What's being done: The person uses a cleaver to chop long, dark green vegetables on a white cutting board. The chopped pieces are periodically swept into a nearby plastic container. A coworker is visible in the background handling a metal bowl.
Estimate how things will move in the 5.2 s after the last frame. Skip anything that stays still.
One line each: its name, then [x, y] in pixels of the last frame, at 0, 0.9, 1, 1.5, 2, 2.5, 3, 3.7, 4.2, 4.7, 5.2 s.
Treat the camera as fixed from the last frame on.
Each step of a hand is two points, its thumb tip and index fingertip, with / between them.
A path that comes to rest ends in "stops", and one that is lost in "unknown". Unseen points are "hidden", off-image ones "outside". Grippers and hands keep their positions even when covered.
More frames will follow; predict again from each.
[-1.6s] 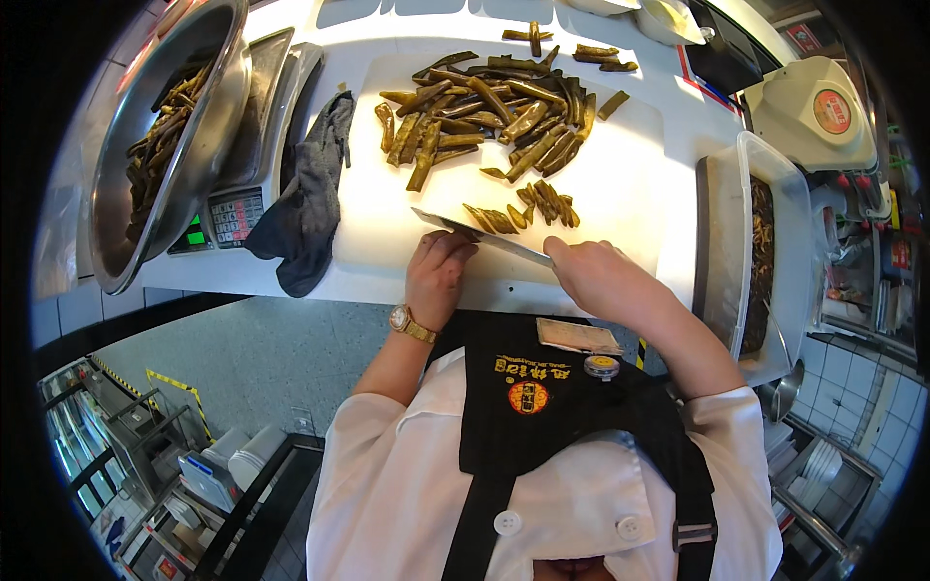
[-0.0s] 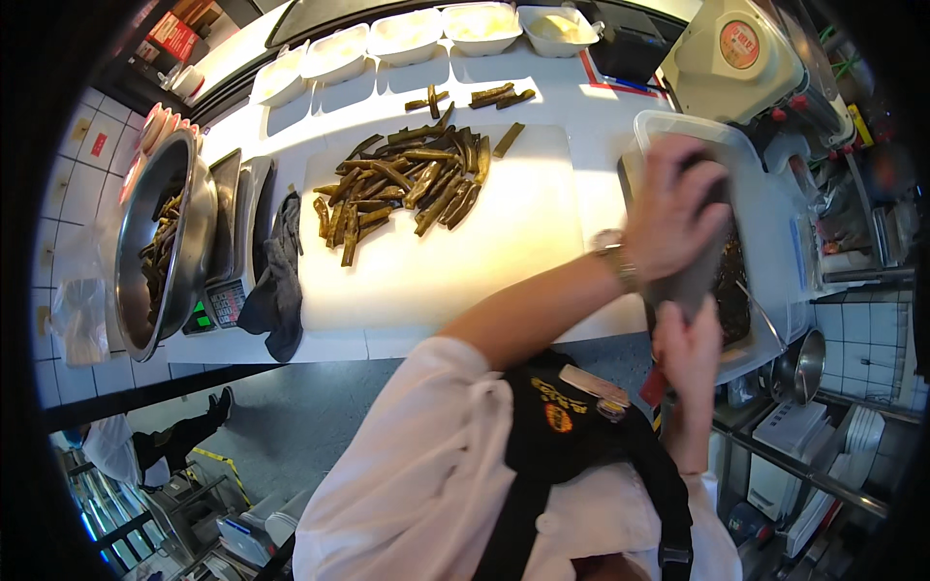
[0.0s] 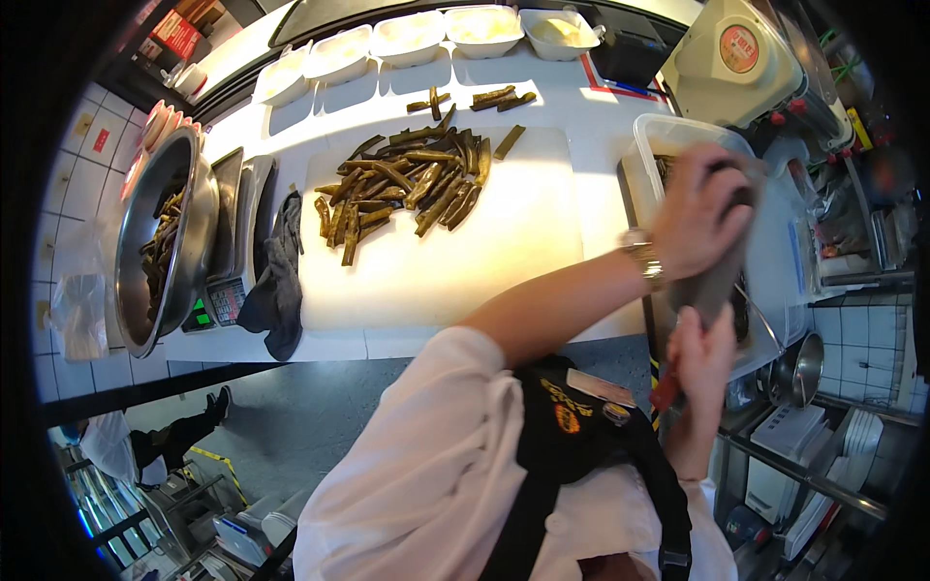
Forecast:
cleaver with red handle: [708, 279] [536, 243] [523, 251] [529, 271] [510, 275] [505, 276] [502, 274] [512, 254] [493, 264] [495, 273] [492, 272]
pair of dark green vegetable strips: hidden [475, 252] [475, 254] [494, 273] [490, 271] [489, 273] [486, 271] stops
left hand: [734, 217]/[734, 184] [465, 272]/[477, 250] [464, 280]/[476, 254] [485, 295]/[493, 267] [485, 296]/[493, 268] [484, 293]/[492, 269] [479, 293]/[488, 270] [477, 290]/[486, 270] [476, 291]/[484, 269] stops
right hand: [684, 312]/[688, 302] [568, 296]/[570, 282] [563, 296]/[562, 284] [580, 317]/[576, 302] [570, 314]/[569, 304] [573, 316]/[570, 306] [570, 313]/[567, 302] [563, 303]/[563, 296] [555, 301]/[553, 292] [561, 311]/[557, 300] [558, 305]/[557, 298]

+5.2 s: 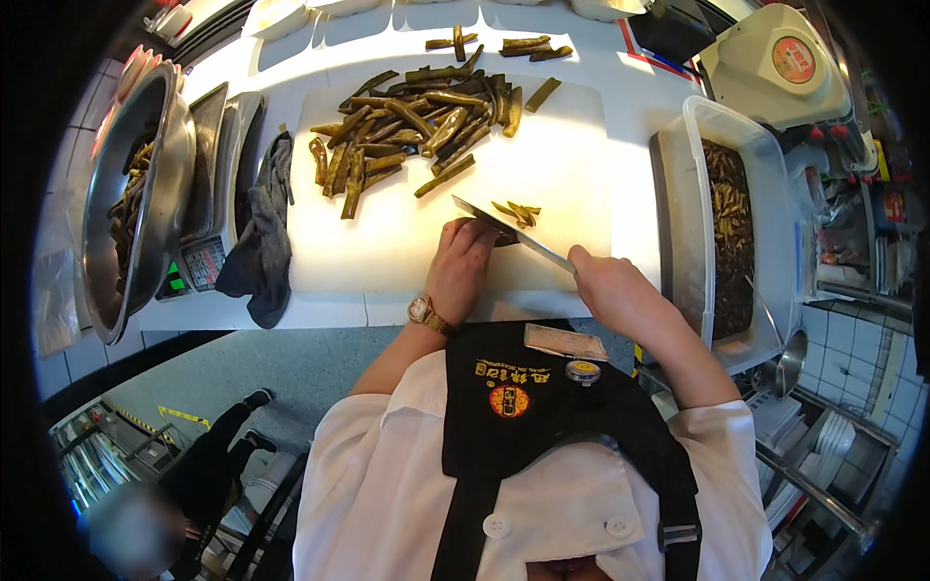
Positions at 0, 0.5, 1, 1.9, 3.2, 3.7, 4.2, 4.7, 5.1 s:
cleaver with red handle: [514, 234] [508, 234] [511, 214] [490, 236] [541, 223] [531, 230] [507, 235] [506, 226] [498, 210]
pair of dark green vegetable strips: [500, 235] [494, 236] [488, 238] [479, 237] hidden hidden hidden hidden hidden
olive green vegetable strip: [445, 174] [445, 174] [445, 174] [445, 174] [454, 183] [489, 233] [483, 234] stops
left hand: [485, 249]/[497, 230] [480, 249]/[493, 233] [471, 252]/[482, 235] [468, 255]/[482, 238] [438, 197]/[439, 183] [490, 262]/[486, 225] [496, 264]/[494, 232] [493, 264]/[493, 235] [489, 265]/[488, 237]
right hand: [583, 277]/[583, 270] [576, 275]/[578, 267] [569, 267]/[572, 260] [558, 272]/[562, 265] [589, 272]/[594, 262] [583, 277]/[588, 270] [582, 281]/[580, 271] [573, 275]/[571, 266] [560, 265]/[558, 258]

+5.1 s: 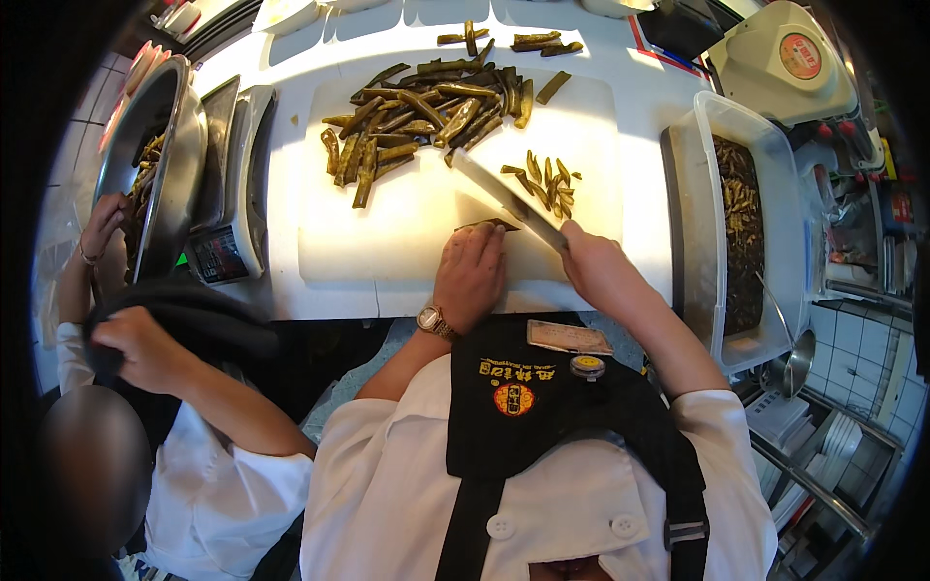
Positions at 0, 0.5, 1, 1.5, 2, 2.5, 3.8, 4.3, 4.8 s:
cleaver with red handle: [510, 202] [498, 210] [492, 206] [482, 207] [475, 219] [613, 206] [620, 164] [584, 181] [587, 182]
olive green vegetable strip: [488, 224] [487, 225] [477, 227] [472, 228] [467, 232] hidden hidden hidden hidden
dark mottled vegetable strip: hidden hidden hidden hidden hidden hidden hidden [498, 174] [521, 194]
brownish green vegetable strip: hidden hidden hidden hidden hidden hidden hidden [509, 195] [540, 220]
left hand: [500, 257]/[500, 229] [491, 256]/[494, 226] [479, 259]/[485, 231] [469, 265]/[476, 238] [466, 267]/[471, 245] [555, 218]/[524, 156] [496, 130]/[489, 104] [483, 202]/[479, 158] [488, 213]/[501, 201]
right hand: [572, 258]/[570, 250] [565, 257]/[563, 250] [558, 250]/[556, 245] [548, 249]/[550, 246] [540, 255]/[544, 248] [609, 248]/[608, 242] [628, 227]/[628, 218] [609, 240]/[613, 228] [609, 244]/[614, 231]

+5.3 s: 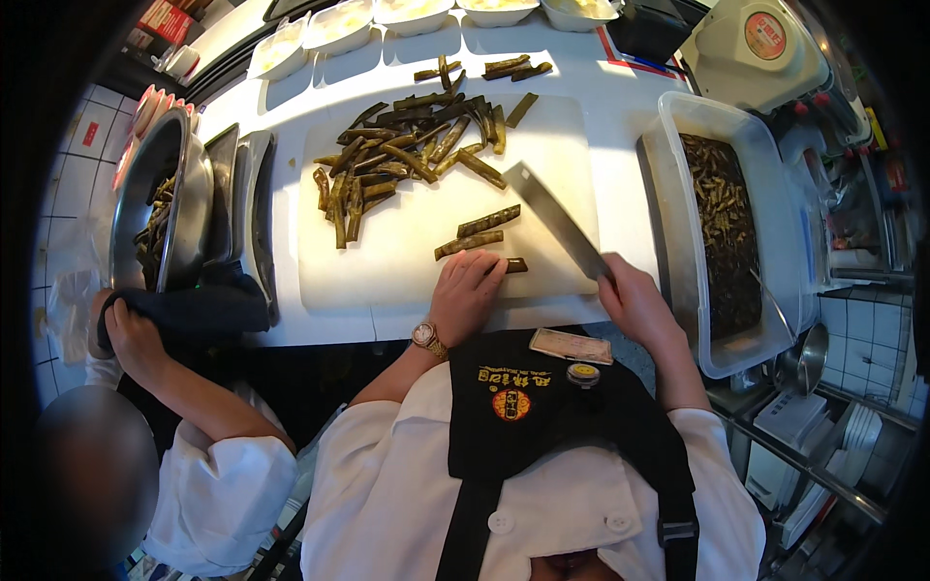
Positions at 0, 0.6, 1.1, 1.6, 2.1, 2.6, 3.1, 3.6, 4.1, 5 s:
cleaver with red handle: [558, 222] [524, 262] [512, 266] [519, 261] [516, 250] [509, 248] [484, 255] [481, 252] [484, 260] [487, 272]
dark green vegetable strip: [501, 266] [497, 264] [496, 262] [497, 263] [491, 263] [487, 261] [481, 262] [479, 261] [477, 261] hidden
left hand: [490, 285]/[504, 263] [501, 286]/[514, 265] [500, 287]/[510, 267] [498, 285]/[510, 267] [493, 286]/[505, 269] [487, 285]/[499, 266] [484, 285]/[496, 265] [481, 284]/[492, 265] [471, 284]/[482, 263] [413, 248]/[414, 235]
right hand: [600, 283]/[596, 265] [592, 305]/[583, 291] [581, 318]/[576, 304] [577, 309]/[578, 300] [572, 304]/[571, 297] [564, 304]/[563, 291] [554, 303]/[554, 295] [549, 302]/[547, 292] stops

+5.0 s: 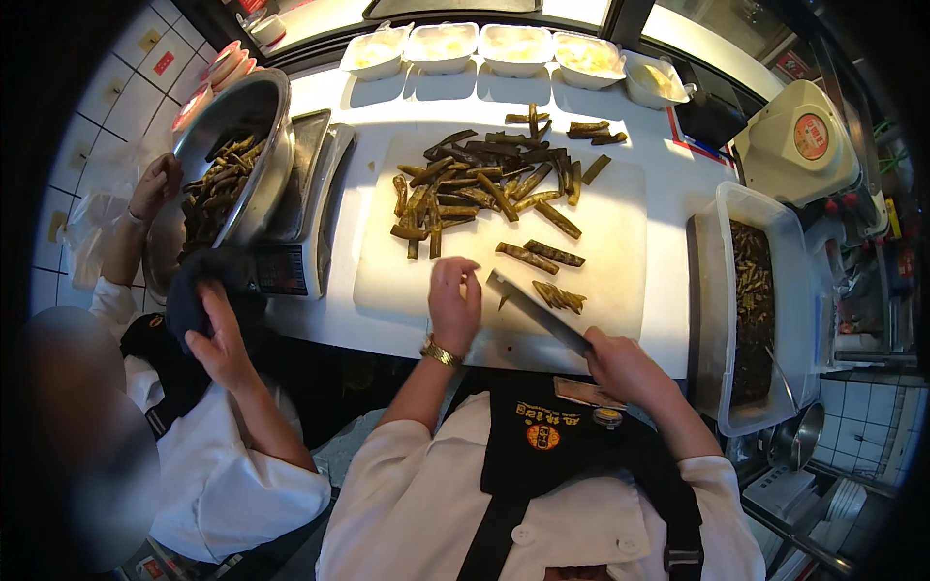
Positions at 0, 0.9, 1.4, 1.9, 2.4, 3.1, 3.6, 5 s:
cleaver with red handle: [541, 314] [601, 301] [597, 297] [591, 299] [596, 293] [604, 300] [605, 299] [583, 308]
dark mottled vegetable strip: [554, 254] [525, 257] [547, 309] [562, 308] [555, 288] [560, 298] [562, 283] [547, 300]
brownish green vegetable strip: [526, 257] [519, 262] [504, 263] stops
left hand: [474, 278]/[479, 265] [498, 267]/[504, 256] [522, 315]/[531, 297] [559, 344]/[558, 301] [545, 290]/[552, 277] [556, 298]/[558, 286] [557, 278]/[553, 264] [547, 330]/[561, 308]
right hand: [590, 353]/[592, 347] [637, 346]/[640, 340] [631, 345]/[632, 337] [629, 344]/[631, 340] [630, 339]/[633, 333] [635, 344]/[638, 337] [635, 342]/[638, 336] [620, 358]/[622, 349]

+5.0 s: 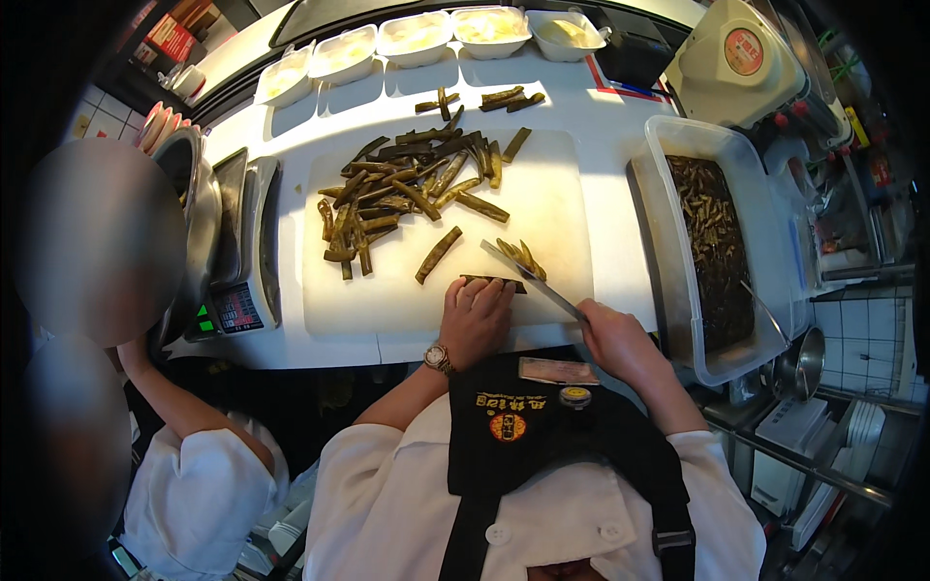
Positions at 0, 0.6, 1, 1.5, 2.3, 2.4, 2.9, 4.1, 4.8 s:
cleaver with red handle: [535, 282] [516, 287] [513, 290] [507, 290] [491, 283] [501, 277] [495, 285] [489, 291] [481, 295]
dark mottled vegetable strip: [493, 282] [493, 288] [490, 291] [488, 292] [488, 292] [488, 289] [488, 291] [483, 293] [478, 294]
left hand: [504, 311]/[512, 286] [505, 321]/[512, 292] [506, 323]/[511, 298] [507, 321]/[511, 294] [503, 322]/[507, 295] [499, 322]/[502, 294] [495, 324]/[499, 295] [489, 324]/[494, 296] [485, 329]/[489, 300]
right hand: [584, 326]/[585, 316] [582, 326]/[581, 317] [578, 326]/[575, 317] [582, 323]/[577, 315] [560, 313]/[557, 305] [560, 311]/[558, 305] [570, 313]/[566, 304] [560, 316]/[558, 308] [557, 316]/[553, 309]

